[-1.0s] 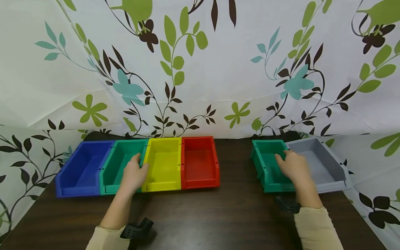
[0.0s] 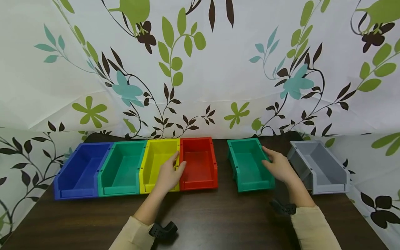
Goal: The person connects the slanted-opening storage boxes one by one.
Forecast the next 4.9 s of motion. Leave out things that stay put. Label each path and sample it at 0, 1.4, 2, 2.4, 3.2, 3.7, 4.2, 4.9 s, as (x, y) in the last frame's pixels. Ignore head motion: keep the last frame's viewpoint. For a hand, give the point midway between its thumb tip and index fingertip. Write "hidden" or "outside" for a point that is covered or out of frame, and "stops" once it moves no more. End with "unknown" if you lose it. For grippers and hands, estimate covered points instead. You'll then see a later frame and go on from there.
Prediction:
green storage box: (251, 165) (236, 154) (235, 153) (235, 153) (235, 153) (235, 153) (235, 154) (234, 156)
right hand: (263, 154) (251, 146) (249, 144) (247, 144) (217, 151) stops

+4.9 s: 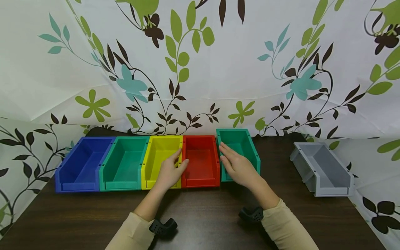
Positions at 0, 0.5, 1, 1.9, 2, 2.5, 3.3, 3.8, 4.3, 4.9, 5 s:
connected row of blue, green, yellow and red storage boxes: (143, 163) (143, 163) (143, 163) (139, 162) (139, 163) (133, 162) stops
green storage box: (237, 156) (237, 157) (236, 160) (233, 161) (232, 162) (227, 161) stops
gray storage box: (323, 169) (323, 169) (323, 169) (323, 169) (323, 169) (320, 169) (297, 162) (275, 159) (270, 158) (266, 153) (266, 153)

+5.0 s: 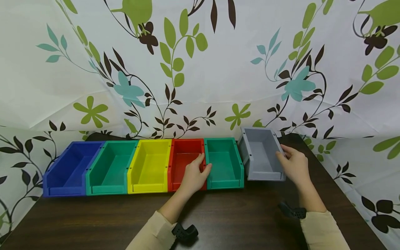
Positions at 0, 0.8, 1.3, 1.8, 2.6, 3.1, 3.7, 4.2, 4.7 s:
connected row of blue, green, yellow and red storage boxes: (129, 167) (129, 167) (129, 167) (129, 167) (129, 167) (129, 167) (129, 167) (130, 166) (150, 159)
green storage box: (224, 163) (224, 163) (224, 163) (224, 163) (224, 163) (224, 163) (224, 163) (224, 163) (239, 157)
gray storage box: (262, 154) (263, 152) (263, 154) (261, 155) (261, 155) (260, 158) (258, 162) (258, 162) (272, 156)
left hand: (206, 160) (206, 160) (206, 160) (206, 160) (207, 160) (206, 160) (206, 160) (208, 159) (223, 153)
right hand: (282, 149) (283, 148) (282, 148) (279, 148) (244, 154) (242, 157) (240, 161) (239, 164) (254, 158)

